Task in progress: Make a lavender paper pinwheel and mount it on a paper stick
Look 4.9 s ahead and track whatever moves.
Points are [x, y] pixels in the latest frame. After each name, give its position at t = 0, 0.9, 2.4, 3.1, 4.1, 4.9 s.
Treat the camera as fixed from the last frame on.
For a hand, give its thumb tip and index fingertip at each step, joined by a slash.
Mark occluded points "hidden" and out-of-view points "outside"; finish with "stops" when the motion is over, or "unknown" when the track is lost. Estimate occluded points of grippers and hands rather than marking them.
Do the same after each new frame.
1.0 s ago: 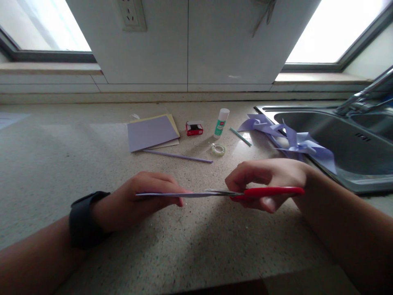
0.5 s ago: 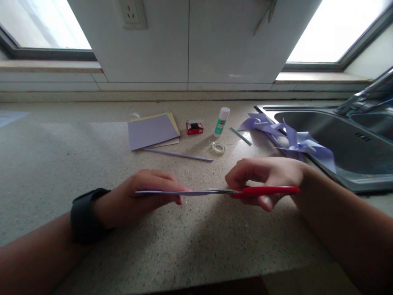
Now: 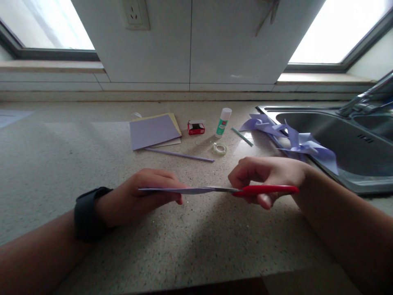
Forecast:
red-handled scissors: [247, 191] [245, 190] [240, 194] [237, 195] [234, 199] [230, 200]
folded lavender paper triangle: [177, 191] [178, 187] [182, 191] [183, 191] [185, 194] [185, 194]
left hand: [178, 196]/[188, 204] [178, 198]/[193, 176] [179, 197]/[193, 198] [179, 198]/[193, 199] [180, 200]/[196, 198] [182, 201]/[197, 198]
right hand: [267, 214]/[252, 200] [259, 211]/[253, 200] [253, 217]/[247, 204] [250, 222]/[246, 208] [244, 226]/[241, 210] [236, 227]/[238, 210]

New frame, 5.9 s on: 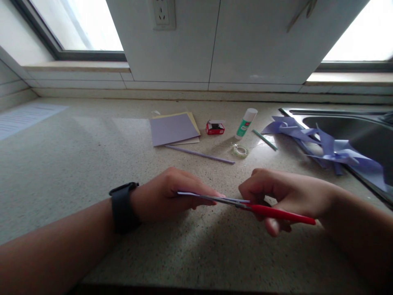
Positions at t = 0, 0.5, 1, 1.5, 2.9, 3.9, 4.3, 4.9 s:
red-handled scissors: [257, 210] [256, 211] [255, 212] [255, 212] [253, 210] [249, 165] [255, 158] [263, 144]
folded lavender paper triangle: [212, 197] [212, 200] [212, 200] [212, 200] [212, 200] [207, 189] [207, 186] [204, 173]
left hand: [210, 206]/[225, 203] [210, 208]/[229, 205] [209, 208]/[226, 204] [209, 206]/[228, 205] [210, 206]/[228, 203] [209, 196]/[230, 186] [208, 193]/[225, 181] [207, 186]/[219, 168]
right hand: [271, 244]/[266, 221] [269, 247]/[264, 222] [265, 247]/[262, 222] [264, 247]/[263, 222] [267, 246]/[264, 221] [245, 191]/[247, 180] [250, 183]/[245, 173] [234, 175]/[243, 157]

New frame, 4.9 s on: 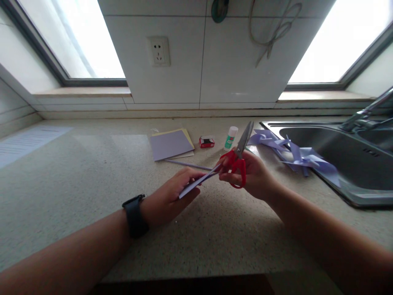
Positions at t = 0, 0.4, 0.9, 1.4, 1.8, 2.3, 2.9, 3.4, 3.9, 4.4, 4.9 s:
red-handled scissors: [238, 158] [238, 160] [239, 156] [242, 154] [239, 152] [226, 166] [226, 177] [246, 167] [285, 191] [282, 200] [282, 201]
folded lavender paper triangle: [198, 182] [200, 185] [199, 178] [201, 178] [205, 193] [195, 172] [200, 184] [197, 185] [196, 198] [197, 207] [197, 208]
left hand: [201, 192]/[209, 177] [201, 191]/[211, 178] [200, 187]/[207, 179] [196, 192]/[207, 168] [205, 191]/[212, 180] [194, 175]/[195, 170] [204, 196]/[203, 171] [199, 188]/[209, 172] [198, 201]/[219, 190] [203, 209]/[223, 200] [203, 210]/[224, 202]
right hand: [219, 182]/[226, 167] [214, 179]/[224, 169] [214, 172]/[224, 165] [216, 167]/[227, 161] [214, 170]/[224, 161] [213, 188]/[217, 177] [225, 178]/[227, 178] [237, 180]/[247, 174] [293, 207]/[279, 200] [298, 226]/[289, 207] [305, 231]/[284, 207]

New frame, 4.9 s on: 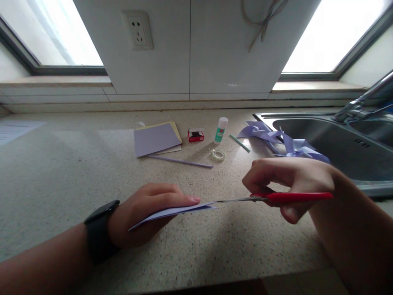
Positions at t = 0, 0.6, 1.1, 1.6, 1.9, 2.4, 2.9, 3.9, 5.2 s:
red-handled scissors: [272, 199] [271, 202] [270, 204] [269, 200] [263, 191] [263, 191] [266, 189] [266, 193] [267, 194]
folded lavender paper triangle: [172, 211] [174, 214] [180, 215] [192, 221] [188, 263] [198, 231] [178, 192] [181, 197] [180, 196]
left hand: [179, 214]/[204, 202] [181, 217]/[206, 208] [182, 218]/[206, 204] [183, 211]/[199, 201] outside/[211, 234] [188, 232]/[211, 233] [167, 197]/[181, 188] [169, 199]/[186, 192] [169, 201]/[185, 192]
right hand: [298, 236]/[274, 205] [297, 242]/[269, 207] [299, 247]/[269, 212] [292, 238]/[271, 205] [279, 218]/[269, 196] [279, 217]/[266, 198] [286, 217]/[270, 198] [286, 226]/[271, 200] [290, 230]/[270, 200]

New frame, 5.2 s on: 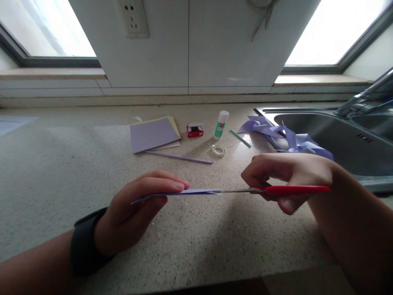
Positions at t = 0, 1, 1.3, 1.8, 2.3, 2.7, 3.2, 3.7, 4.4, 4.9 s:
red-handled scissors: [270, 190] [265, 198] [265, 198] [262, 200] [260, 199] [256, 204] [254, 199] [253, 203] [249, 205] [249, 206]
folded lavender paper triangle: [177, 193] [181, 206] [183, 207] [182, 212] [182, 207] [183, 210] [182, 203] [185, 209] [185, 210] [187, 214]
left hand: [165, 199]/[182, 189] [178, 210]/[202, 196] [180, 217]/[205, 196] [180, 216]/[206, 200] [178, 211]/[202, 199] [180, 211]/[203, 202] [180, 208]/[197, 197] [180, 211]/[201, 200] [181, 214]/[204, 200] [183, 216]/[208, 202]
right hand: [296, 229]/[273, 197] [292, 239]/[268, 203] [295, 242]/[266, 207] [287, 239]/[267, 205] [281, 236]/[269, 205] [283, 246]/[266, 208] [274, 237]/[266, 204] [275, 245]/[260, 206] [271, 247]/[258, 208] [270, 250]/[259, 209]

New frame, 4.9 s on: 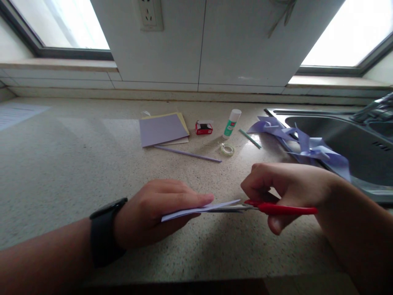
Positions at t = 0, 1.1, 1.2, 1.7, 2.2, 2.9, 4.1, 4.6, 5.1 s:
red-handled scissors: [263, 207] [258, 214] [258, 215] [255, 215] [254, 215] [250, 220] [250, 218] hidden hidden
folded lavender paper triangle: [201, 210] [203, 217] [202, 217] [203, 216] [202, 215] [202, 221] [204, 219] [201, 204] [191, 188]
left hand: [197, 211]/[224, 199] [200, 218]/[221, 208] [199, 219]/[220, 208] [199, 218]/[218, 209] [200, 219]/[219, 210] [200, 224]/[218, 211] [200, 222]/[219, 212] [197, 208]/[218, 199] [189, 193]/[210, 178]
right hand: [287, 252]/[271, 211] [280, 262]/[265, 216] [277, 263]/[266, 217] [269, 260]/[266, 217] [265, 262]/[264, 219] [259, 266]/[260, 221] [260, 260]/[261, 217] unknown

